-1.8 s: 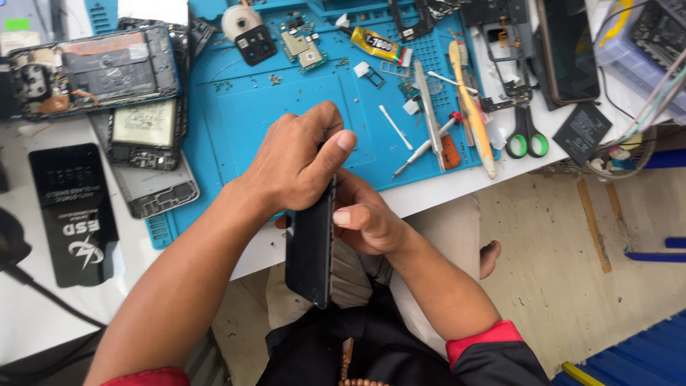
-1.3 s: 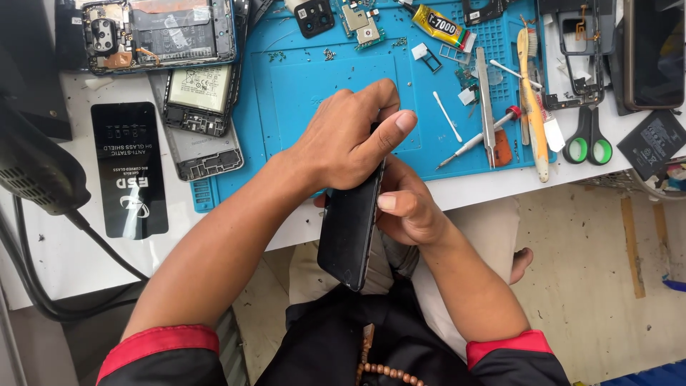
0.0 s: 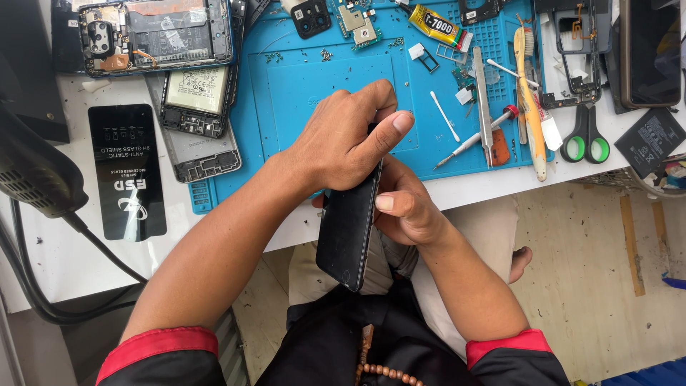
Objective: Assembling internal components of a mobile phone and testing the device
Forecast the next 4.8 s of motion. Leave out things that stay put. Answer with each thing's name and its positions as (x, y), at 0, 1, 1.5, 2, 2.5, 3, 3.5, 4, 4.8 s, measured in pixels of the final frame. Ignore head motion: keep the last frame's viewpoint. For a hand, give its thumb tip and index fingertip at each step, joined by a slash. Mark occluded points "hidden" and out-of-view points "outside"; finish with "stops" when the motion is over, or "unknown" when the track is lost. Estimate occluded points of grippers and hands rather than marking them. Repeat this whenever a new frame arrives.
left hand: (406, 113)/(386, 124) (407, 111)/(385, 126) (404, 109)/(385, 125) (410, 114)/(378, 125) (410, 124)/(380, 129) (413, 132)/(383, 133) (412, 133)/(382, 134) (407, 129)/(384, 135) (404, 129)/(383, 136)
right hand: (373, 210)/(339, 164) (373, 207)/(339, 162) (372, 204)/(337, 158) (383, 195)/(340, 153) (376, 203)/(341, 148) (375, 208)/(341, 156) (374, 208)/(337, 158) (376, 209)/(342, 150) (373, 211)/(342, 154)

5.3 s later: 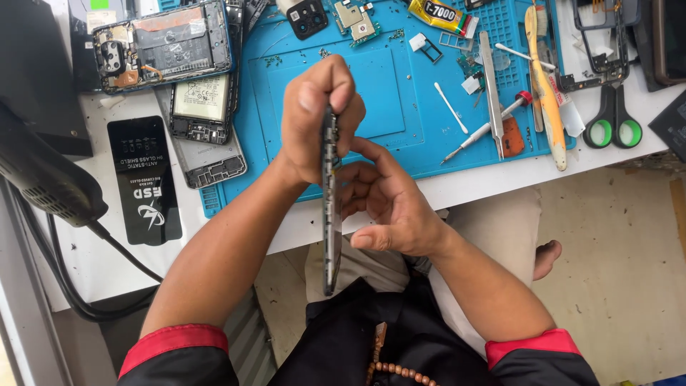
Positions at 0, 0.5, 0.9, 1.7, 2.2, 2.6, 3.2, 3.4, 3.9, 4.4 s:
black smartphone with its back cover off: (331, 199) (338, 193) (375, 185) (363, 197) (376, 197) (366, 207) (358, 213) stops
left hand: (314, 90)/(342, 110) (307, 69)/(334, 97) (368, 125)/(379, 112) (340, 193)/(380, 134) (360, 192)/(394, 140) (362, 196)/(395, 146) (362, 199)/(394, 154) (361, 199)/(395, 154) (363, 200)/(395, 159) (362, 203)/(394, 161)
right hand: (360, 238)/(345, 144) (372, 232)/(344, 142) (372, 237)/(356, 140) (368, 254)/(351, 145) (390, 197)/(349, 162) (381, 198)/(346, 164) (377, 201)/(344, 174) (375, 203)/(342, 177) stops

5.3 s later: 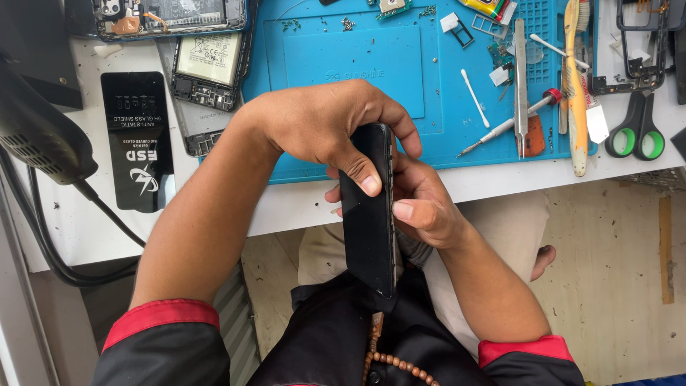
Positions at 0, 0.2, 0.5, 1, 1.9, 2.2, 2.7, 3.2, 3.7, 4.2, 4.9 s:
left hand: (377, 194)/(414, 159) (377, 195)/(414, 160) (375, 199)/(415, 162) (374, 199)/(415, 163) (376, 198)/(416, 164) (376, 197)/(418, 157) (375, 196)/(418, 157) (375, 196)/(418, 157) (383, 193)/(422, 155) (393, 184)/(419, 146) (388, 189)/(419, 143)
right hand: (395, 208)/(355, 170) (392, 210)/(355, 166) (392, 214)/(349, 162) (390, 214)/(348, 165) (394, 214)/(348, 167) (394, 212)/(356, 169) (395, 211)/(354, 167) (393, 210)/(354, 168) (399, 209)/(355, 160) (410, 198)/(352, 164) (404, 204)/(352, 171)

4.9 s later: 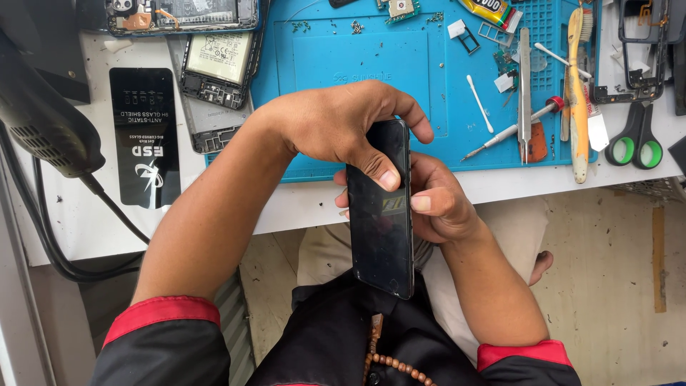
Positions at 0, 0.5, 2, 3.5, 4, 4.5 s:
black smartphone with its back cover off: (379, 208) (379, 209) (376, 211) (391, 199) (412, 149) (425, 149)
left hand: (396, 188)/(425, 145) (396, 190)/(426, 146) (394, 194)/(426, 151) (410, 183)/(428, 135) (404, 98)/(424, 84) (404, 99)/(442, 79)
right hand: (410, 204)/(358, 171) (410, 206)/(359, 169) (409, 208)/(360, 166) (432, 196)/(373, 144) (459, 181)/(387, 121) (473, 188)/(395, 132)

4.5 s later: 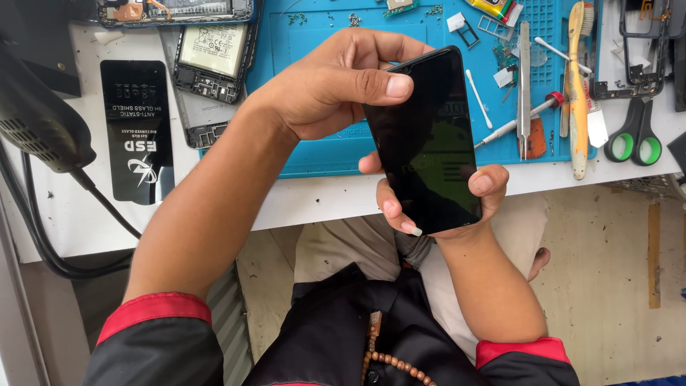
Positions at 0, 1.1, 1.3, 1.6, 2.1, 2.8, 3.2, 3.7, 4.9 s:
black smartphone with its back cover off: (424, 144) (446, 138) (448, 136) (448, 136) (443, 132) (434, 130) (436, 137) (434, 140) (417, 140)
left hand: (404, 91)/(442, 71) (434, 94)/(425, 97) (436, 91)/(418, 100) (436, 85)/(424, 98) (437, 73)/(427, 89) (430, 73)/(419, 90) (458, 82)/(444, 94) (448, 85)/(436, 92) (427, 70)/(422, 82)
right hand: (473, 183)/(394, 126) (472, 195)/(414, 108) (481, 188)/(404, 119) (488, 174)/(414, 104) (489, 155)/(404, 121) (467, 158)/(409, 113) (450, 190)/(424, 110) (452, 201)/(429, 107) (433, 173)/(416, 105)

